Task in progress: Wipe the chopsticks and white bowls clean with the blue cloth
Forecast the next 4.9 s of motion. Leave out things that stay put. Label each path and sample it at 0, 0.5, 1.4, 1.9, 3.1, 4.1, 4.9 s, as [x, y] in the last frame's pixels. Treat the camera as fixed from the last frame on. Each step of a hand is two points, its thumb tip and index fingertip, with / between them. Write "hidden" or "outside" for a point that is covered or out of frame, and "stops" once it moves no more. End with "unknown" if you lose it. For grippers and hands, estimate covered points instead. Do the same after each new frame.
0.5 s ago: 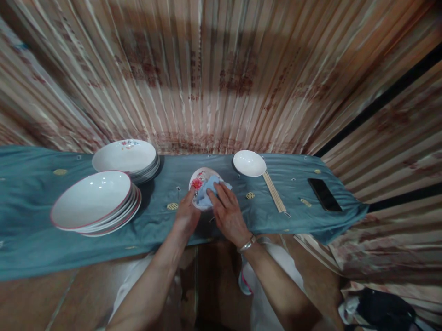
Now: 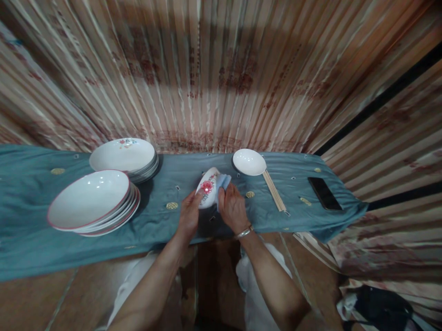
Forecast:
white bowl with red flower pattern: [209, 188] [211, 185] [208, 187] [205, 188] [213, 186] [217, 195] [232, 188]
blue cloth: [224, 183] [218, 209] [232, 190] [217, 185] [228, 199] [239, 214] [255, 199]
left hand: [205, 189]/[208, 188] [206, 188]/[209, 190] [203, 187]/[206, 189] [203, 187]/[206, 185] [209, 192]/[210, 200] [227, 213]/[224, 216] [215, 196]/[213, 189]
right hand: [221, 192]/[218, 187] [222, 193]/[218, 204] [241, 182]/[231, 189] [220, 196]/[217, 181] [230, 188]/[232, 199] [233, 200]/[235, 203] [251, 195]/[249, 195]

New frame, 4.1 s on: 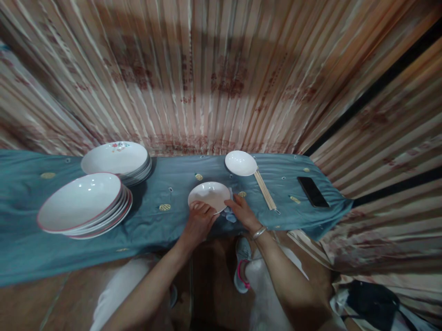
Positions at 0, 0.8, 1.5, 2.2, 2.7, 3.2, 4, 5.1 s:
white bowl with red flower pattern: [209, 196] [223, 189] [225, 184] [227, 190] [222, 194] [208, 190] [200, 189] [223, 211]
blue cloth: [230, 214] [245, 199] [251, 189] [249, 178] [238, 178] [226, 187] [221, 193] [212, 192]
left hand: [218, 213]/[215, 216] [207, 197]/[205, 190] [211, 194]/[209, 188] [213, 200]/[212, 196] [217, 206]/[219, 203] [214, 201]/[212, 193] [209, 200]/[206, 194] [224, 215]/[218, 215]
right hand: [225, 201]/[227, 204] [241, 195]/[239, 195] [243, 188]/[244, 193] [250, 184]/[242, 179] [239, 185]/[231, 176] [228, 185]/[217, 184] [224, 193]/[217, 183] [226, 188]/[218, 196]

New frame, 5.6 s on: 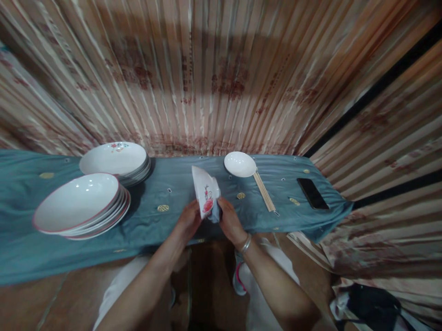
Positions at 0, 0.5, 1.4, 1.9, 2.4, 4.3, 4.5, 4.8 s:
white bowl with red flower pattern: [206, 191] [205, 182] [213, 185] [226, 180] [237, 159] [239, 163] stops
blue cloth: [215, 212] [228, 195] [224, 217] [233, 211] [240, 186] [241, 183] [236, 184] [210, 192]
left hand: [210, 202]/[207, 200] [202, 197]/[197, 191] [204, 195]/[202, 188] [217, 193]/[217, 194] [230, 170]/[220, 159] [233, 167]/[225, 160] [228, 174]/[218, 167] [204, 187]/[194, 181]
right hand: [218, 197]/[211, 202] [222, 196]/[222, 184] [222, 199]/[223, 210] [234, 196]/[232, 202] [246, 174]/[244, 181] [247, 170]/[242, 178] [240, 172]/[236, 181] [209, 179]/[209, 190]

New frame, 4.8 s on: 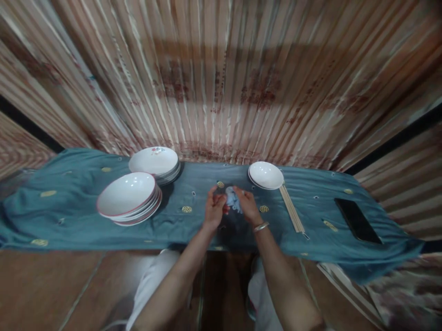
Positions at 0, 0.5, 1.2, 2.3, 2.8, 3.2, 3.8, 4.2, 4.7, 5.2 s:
white bowl with red rim: [126, 194] [126, 194] [127, 196] [208, 197] [220, 201] [225, 209] [224, 202] [228, 210] [235, 217] [231, 215]
blue cloth: [233, 200] [182, 189] [161, 182] [239, 198] [223, 205] [229, 194] [221, 214] [230, 197] [224, 198] [243, 200]
left hand: [227, 194]/[218, 187] [175, 198]/[170, 193] [161, 199]/[163, 199] [199, 199]/[198, 195] [216, 206]/[207, 191] [219, 207]/[217, 196] [217, 204]/[211, 191] [225, 207]/[221, 195] [226, 209]/[228, 201] [227, 214]/[222, 199]
right hand: [233, 187]/[232, 198] [178, 184]/[183, 194] [156, 184]/[157, 187] [247, 192]/[238, 195] [230, 210]/[225, 212] [233, 196]/[230, 193] [225, 220]/[225, 223] [232, 204]/[229, 199] [222, 205]/[223, 204] [246, 196]/[245, 196]

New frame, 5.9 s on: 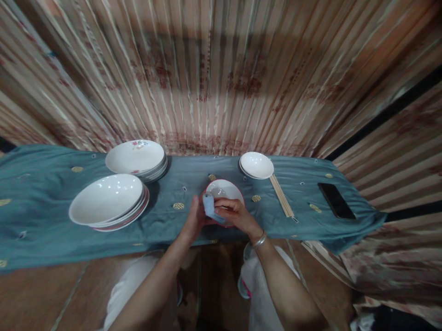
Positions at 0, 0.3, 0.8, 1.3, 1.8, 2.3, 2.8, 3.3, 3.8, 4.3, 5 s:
white bowl with red rim: [225, 199] [221, 197] [226, 205] [228, 201] [221, 196] [217, 198] [222, 211] [223, 198] [221, 201] [226, 204] [209, 191]
blue cloth: [211, 207] [217, 214] [230, 186] [210, 194] [216, 218] [227, 190] [217, 184] [208, 210] [220, 208] [215, 195] [237, 200]
left hand: [199, 194]/[213, 193] [211, 201]/[207, 189] [215, 202]/[213, 192] [210, 199]/[215, 195] [209, 202]/[205, 190] [206, 199]/[202, 188] [213, 204]/[211, 194] [201, 198]/[210, 196] [210, 202]/[205, 190] [211, 203]/[210, 192] [195, 192]/[197, 186]
right hand: [213, 211]/[210, 211] [220, 217]/[218, 220] [233, 188]/[230, 186] [213, 201]/[210, 199] [217, 221]/[215, 222] [235, 194]/[231, 194] [222, 191]/[219, 183] [211, 217]/[208, 217] [228, 209]/[228, 214] [217, 202]/[212, 194] [240, 206]/[237, 206]

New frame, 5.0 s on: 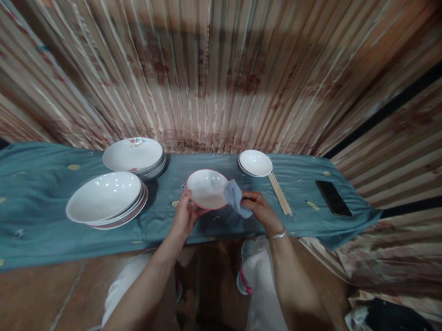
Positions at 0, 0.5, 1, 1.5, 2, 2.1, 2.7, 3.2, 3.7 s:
white bowl with red rim: [207, 189] [210, 188] [226, 207] [231, 212] [230, 212] [227, 213] [212, 212] [212, 215] [217, 214]
blue cloth: [235, 198] [235, 182] [237, 181] [237, 182] [237, 184] [231, 185] [214, 189] [206, 193] [213, 187]
left hand: [193, 189]/[196, 184] [194, 189]/[200, 184] [209, 204]/[219, 202] [217, 206]/[235, 213] [206, 203]/[213, 203] [212, 208]/[218, 207] [209, 205]/[213, 207] [214, 207]/[217, 197] [218, 211]/[221, 199]
right hand: [238, 204]/[236, 204] [236, 192]/[234, 178] [246, 181]/[235, 181] unknown

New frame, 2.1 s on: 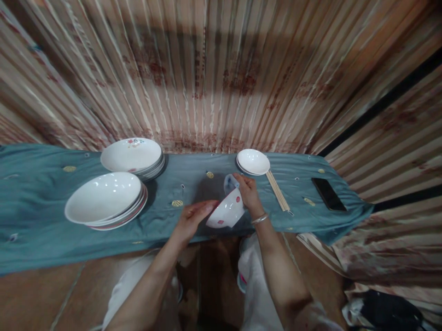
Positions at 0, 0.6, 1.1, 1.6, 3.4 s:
white bowl with red rim: [227, 211] [213, 209] [213, 212] [218, 211] [211, 191]
blue cloth: [231, 183] [214, 187] [207, 191] [213, 185] [202, 192]
left hand: [213, 206]/[218, 205] [210, 202]/[214, 205] [215, 204]/[217, 195] [219, 208]/[221, 196] [199, 190]/[206, 194]
right hand: [234, 174]/[241, 189] [221, 193]/[212, 182] [215, 199]/[206, 186] [221, 189]/[212, 180] [206, 208]/[201, 189]

